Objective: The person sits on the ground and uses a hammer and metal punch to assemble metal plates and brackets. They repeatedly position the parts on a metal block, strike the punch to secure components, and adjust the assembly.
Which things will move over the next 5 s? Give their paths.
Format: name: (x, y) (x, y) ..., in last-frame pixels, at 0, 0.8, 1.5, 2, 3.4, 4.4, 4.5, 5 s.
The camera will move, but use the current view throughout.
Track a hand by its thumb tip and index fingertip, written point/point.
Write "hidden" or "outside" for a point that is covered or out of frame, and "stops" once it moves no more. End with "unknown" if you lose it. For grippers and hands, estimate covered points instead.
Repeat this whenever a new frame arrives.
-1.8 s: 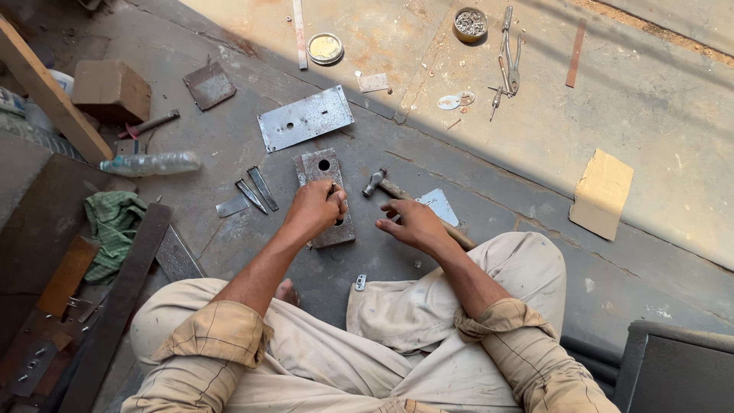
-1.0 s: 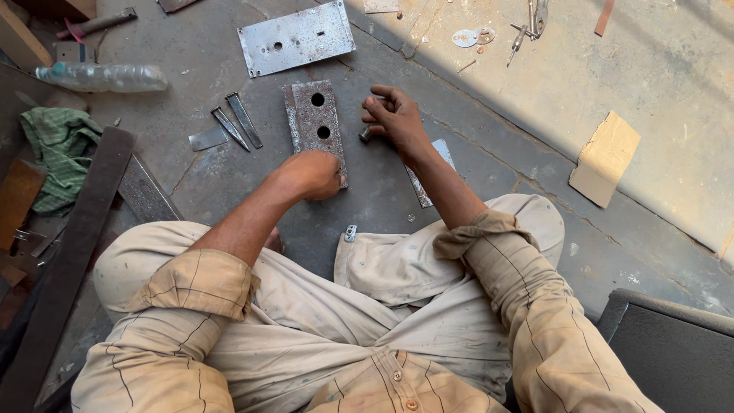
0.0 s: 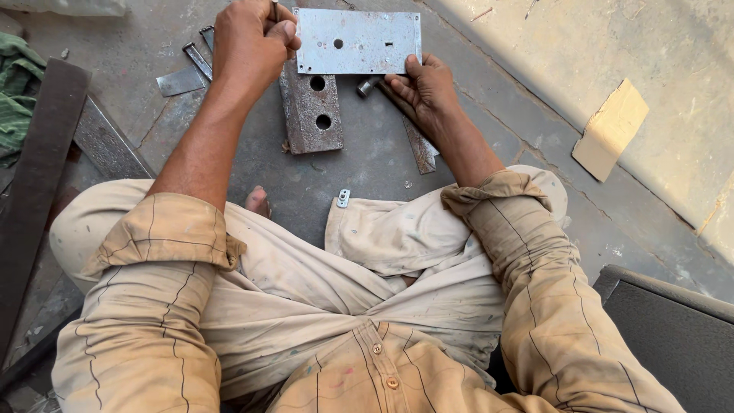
ball-peen hammer with wooden handle: (401, 106) (401, 106) (401, 106) (405, 118) (413, 60) (500, 74) (395, 71) (373, 94)
thin nail-like metal punch: (275, 9) (298, 29) (313, 41) hidden (322, 38) stops
left hand: (287, 24)/(290, 28) (287, 14)/(289, 22) (304, 30)/(306, 42) (316, 27)/(319, 26) (321, 28)/(318, 32) (320, 31)/(318, 34) stops
right hand: (410, 52)/(401, 54) (403, 44)/(400, 45) (410, 43)/(407, 44) (417, 128)/(426, 111) (389, 103)/(398, 98) (427, 140)/(428, 136) (385, 123)/(403, 130) (370, 132)/(391, 146)

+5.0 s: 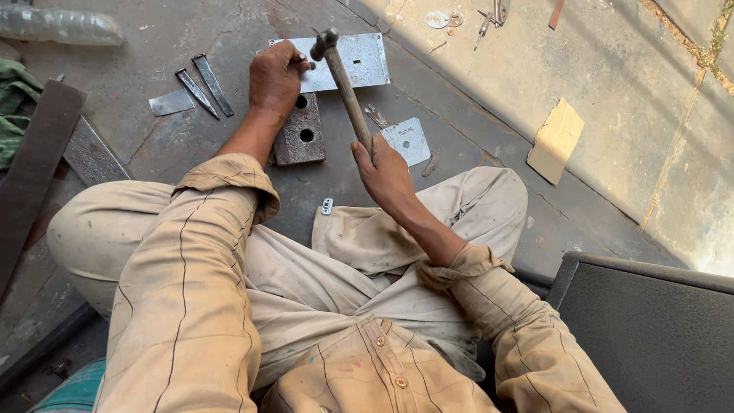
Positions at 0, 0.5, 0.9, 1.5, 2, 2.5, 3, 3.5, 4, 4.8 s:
ball-peen hammer with wooden handle: (351, 106) (337, 218) (337, 218) (337, 218) (361, 174) (311, 117) (334, 134) (369, 191) stops
large rectangular metal lock plate: (330, 63) (346, 69) (380, 157) (281, 97) (251, 120) (259, 118) (258, 117) (305, 136) (306, 146) (331, 130)
thin nail-like metal punch: (305, 61) (318, 49) (387, 105) (309, 93) (272, 88) (279, 90) (281, 86) (343, 108) (342, 121) (361, 108)
left hand: (298, 57)/(300, 58) (313, 43)/(315, 43) (378, 110)/(386, 103) (285, 87)/(278, 81) (253, 108)/(238, 102) (257, 105)/(243, 91) (260, 103)/(247, 96) (313, 112)/(304, 108) (309, 117)/(305, 108) (352, 94)/(354, 100)
right hand: (351, 138)/(370, 151) (375, 199)/(376, 176) (404, 163)/(393, 144) (332, 166)/(356, 153) (353, 185)/(363, 160) (331, 129)/(312, 91) (341, 146)/(344, 117) (350, 117)/(357, 100) (349, 116)/(347, 113) (366, 109)/(362, 95)

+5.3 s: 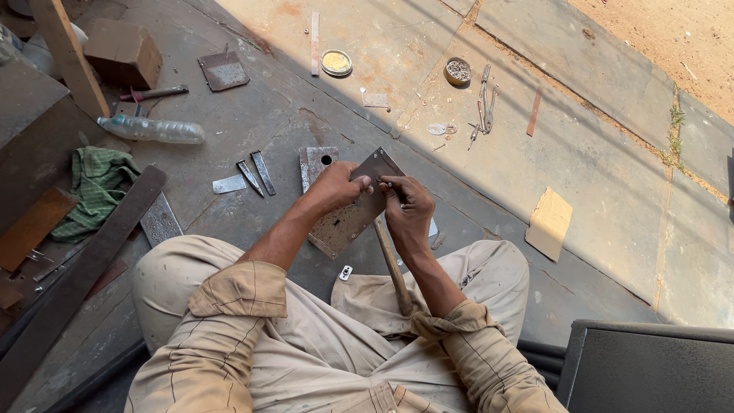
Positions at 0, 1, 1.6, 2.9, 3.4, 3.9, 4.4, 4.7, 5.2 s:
ball-peen hammer with wooden handle: (387, 252) (409, 210) (373, 177) (412, 231) stops
large rectangular metal lock plate: (354, 205) (312, 159) (302, 160) (325, 201) (352, 148) (335, 159) (335, 142) (333, 160) (334, 160)
thin nail-like metal punch: (382, 185) (299, 122) hidden hidden (257, 146) (253, 152) (282, 151) (300, 151) (328, 150)
left hand: (369, 180)/(367, 188) (319, 118)/(339, 130) (283, 126)/(323, 109) (300, 143)/(315, 144) (249, 145)/(271, 143) (263, 141)/(277, 151) (266, 112)/(279, 118) (290, 113)/(295, 119) (330, 140)/(332, 139)
right hand: (385, 186)/(381, 178) (398, 232)/(407, 213) (371, 220)/(382, 191) (349, 273)/(360, 207) (376, 160)/(373, 168) (352, 160)/(355, 167) (366, 141)/(367, 151) (358, 156)/(359, 164) (358, 158)/(359, 166)

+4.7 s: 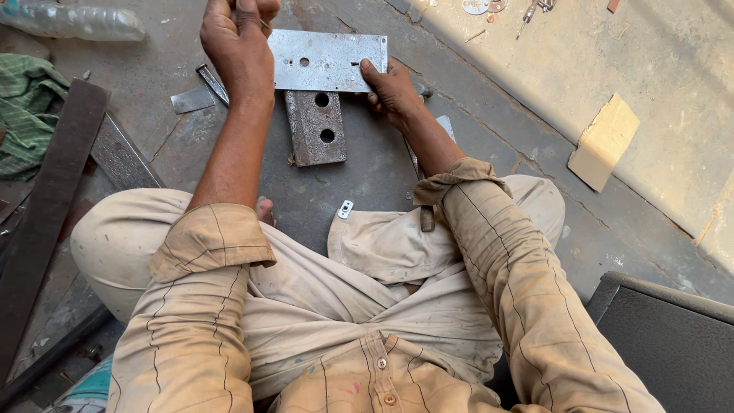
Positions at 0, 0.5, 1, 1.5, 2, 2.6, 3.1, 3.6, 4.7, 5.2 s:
ball-peen hammer with wooden handle: (421, 170) (421, 170) (421, 153) (403, 91) (616, 167) (372, 103) (387, 87) (380, 105) (382, 106) (372, 116)
thin nail-like metal punch: (277, 51) (317, 49) (312, 42) (323, 54) stops
left hand: outside/(258, 2) (318, 33)/(321, 31) (318, 41)/(326, 40) (319, 52)/(324, 50) (321, 52)/(325, 49) (321, 50)/(327, 48) (320, 54)/(329, 51) (322, 55)/(332, 47) (320, 62)/(324, 17) (310, 57)/(319, 16)
right hand: (359, 56)/(361, 66) (358, 60)/(362, 70) (404, 171)/(407, 177) (402, 150)/(414, 137) (464, 156)/(467, 144) (380, 142)/(402, 147) (389, 149)/(405, 161) (380, 153)/(397, 164) (377, 152)/(395, 158) (366, 153)/(384, 164)

